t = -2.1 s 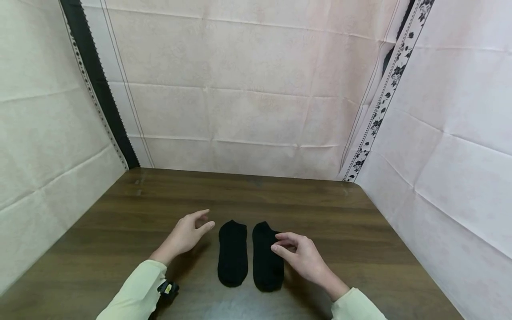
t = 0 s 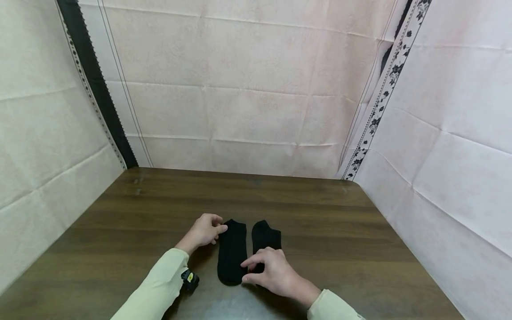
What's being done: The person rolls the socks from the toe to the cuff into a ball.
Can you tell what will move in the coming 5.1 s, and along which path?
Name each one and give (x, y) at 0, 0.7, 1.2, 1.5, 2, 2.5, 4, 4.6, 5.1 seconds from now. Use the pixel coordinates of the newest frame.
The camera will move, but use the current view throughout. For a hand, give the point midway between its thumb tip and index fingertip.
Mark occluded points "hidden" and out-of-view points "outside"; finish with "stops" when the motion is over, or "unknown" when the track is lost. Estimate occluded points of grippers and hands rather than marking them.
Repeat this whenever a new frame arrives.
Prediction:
black ankle sock: (232, 252) (233, 253) (232, 252) (232, 247) (234, 243) (238, 241) (260, 245) (267, 248) (267, 250)
left hand: (222, 224) (222, 229) (221, 226) (221, 222) (225, 215) (227, 212) (250, 215) (259, 216) (259, 218)
right hand: (239, 273) (238, 279) (238, 275) (239, 268) (240, 265) (243, 258) (266, 264) (272, 263) (272, 267)

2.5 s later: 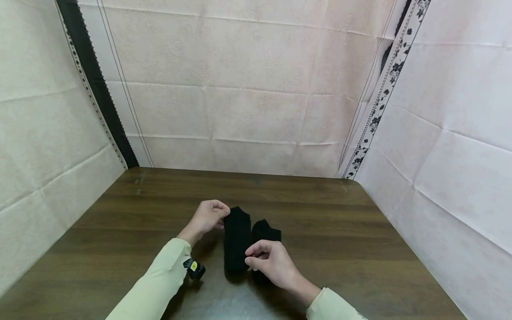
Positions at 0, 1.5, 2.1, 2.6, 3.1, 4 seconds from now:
black ankle sock: (238, 240) (260, 244) (267, 247) (267, 249) (267, 252) (267, 253)
left hand: (227, 211) (250, 214) (259, 215) (260, 217) (258, 222) (255, 226)
right hand: (243, 258) (266, 263) (272, 262) (272, 266) stops

